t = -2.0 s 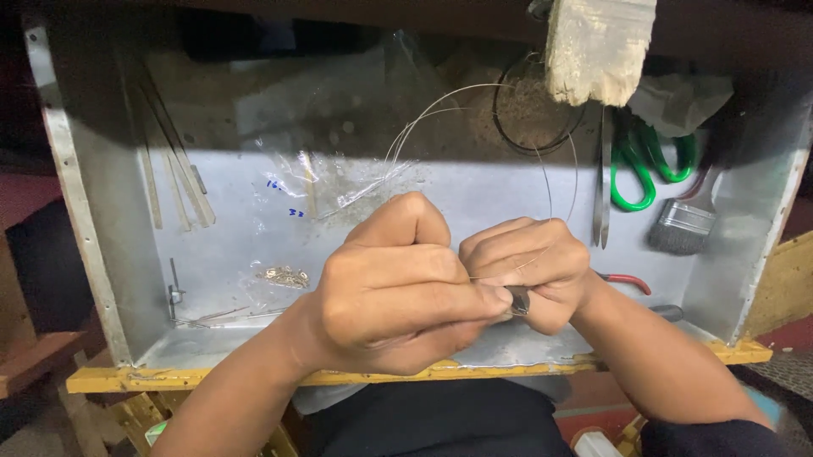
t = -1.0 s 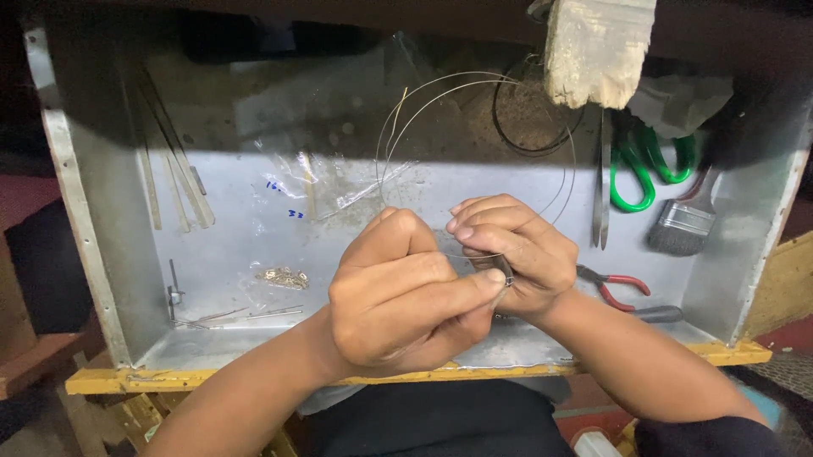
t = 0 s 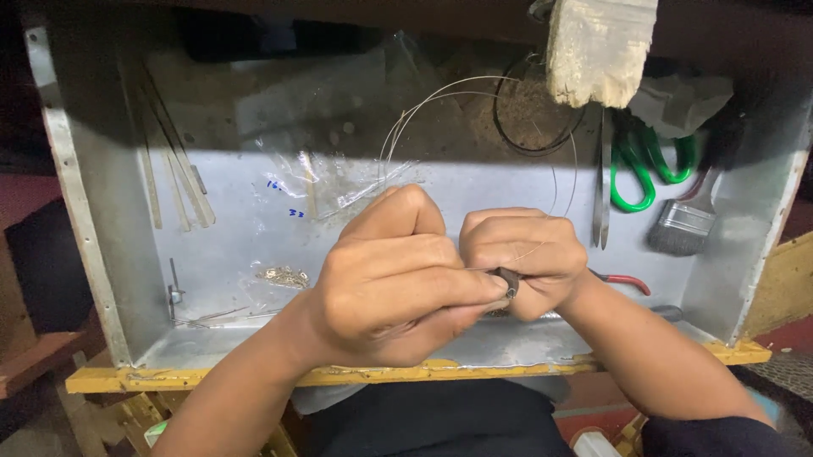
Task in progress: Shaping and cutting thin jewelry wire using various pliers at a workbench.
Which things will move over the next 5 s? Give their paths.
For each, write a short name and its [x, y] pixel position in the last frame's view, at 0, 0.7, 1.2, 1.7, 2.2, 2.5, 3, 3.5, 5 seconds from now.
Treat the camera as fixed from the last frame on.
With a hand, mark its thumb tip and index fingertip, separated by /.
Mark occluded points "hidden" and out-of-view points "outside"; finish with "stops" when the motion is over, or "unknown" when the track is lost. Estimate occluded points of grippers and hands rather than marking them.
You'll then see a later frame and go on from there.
thin coiled jewelry wire: [479, 171] [470, 164] [409, 143] [419, 130] [440, 139] [437, 138] [439, 131] stops
pliers with one black and one red handle: [507, 279] [504, 266] [528, 209] [534, 190] stops
green-handled scissors: [647, 156] [647, 156] [647, 156] [630, 173] [668, 165] [710, 202] [734, 184] [726, 182] [668, 221]
crumpled white tissue: [681, 103] [681, 103] [681, 103] [681, 103] [678, 101] [663, 149] [684, 146] [616, 117] [712, 133]
left hand: [482, 302]/[499, 283] [480, 276]/[487, 265] [457, 198]/[458, 198] [453, 204]/[468, 187] [449, 193]/[469, 178] [450, 194]/[469, 179] stops
right hand: [484, 270]/[476, 276] [489, 242]/[467, 258] [522, 223]/[516, 202] [630, 181]/[671, 181] [679, 173]/[684, 184] [707, 226]/[744, 174] [703, 185]/[742, 182] [675, 197]/[747, 150] [609, 213]/[646, 172]

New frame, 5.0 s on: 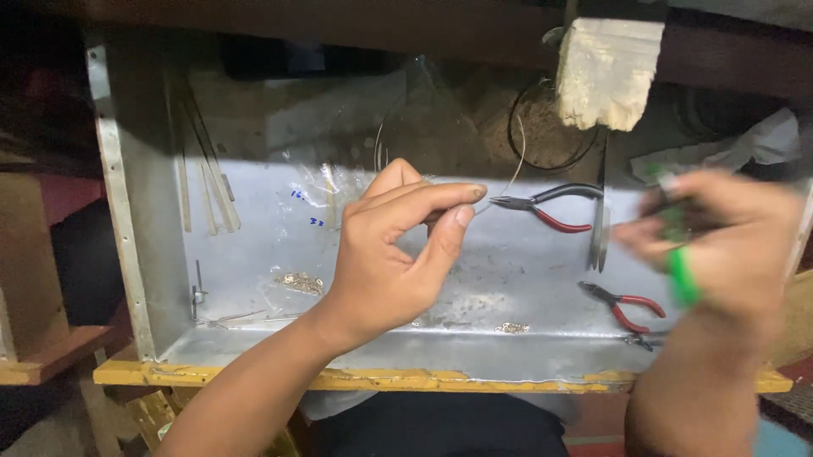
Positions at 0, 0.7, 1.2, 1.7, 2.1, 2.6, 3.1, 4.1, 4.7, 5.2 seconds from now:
thin coiled jewelry wire: [450, 146] [458, 168] [458, 171] [462, 172] [462, 171] [470, 186] hidden hidden [471, 169] [481, 177]
pliers with one black and one red handle: [544, 206] [544, 206] [544, 206] [544, 206] [544, 206] [544, 206] [544, 206] [564, 189] [546, 259] [569, 293]
green-handled scissors: [676, 241] [528, 277] [526, 274] [524, 274] [522, 277] [517, 283] [631, 208] [656, 182] stops
left hand: [467, 211]/[482, 195] [474, 225]/[485, 223] [473, 227]/[487, 224] [472, 228]/[486, 224] [472, 228]/[484, 227] [480, 230]/[483, 246] [478, 256]/[485, 264] [471, 218]/[466, 234] [477, 222]/[479, 212] [466, 252]/[474, 230]
right hand: [622, 234]/[660, 195] [472, 272]/[511, 281] [473, 272]/[515, 282] [477, 269]/[521, 280] [488, 262]/[538, 283] [491, 268]/[536, 289] [591, 201]/[634, 228] [585, 193]/[562, 172] [515, 275]/[508, 246] [544, 300]/[542, 265]

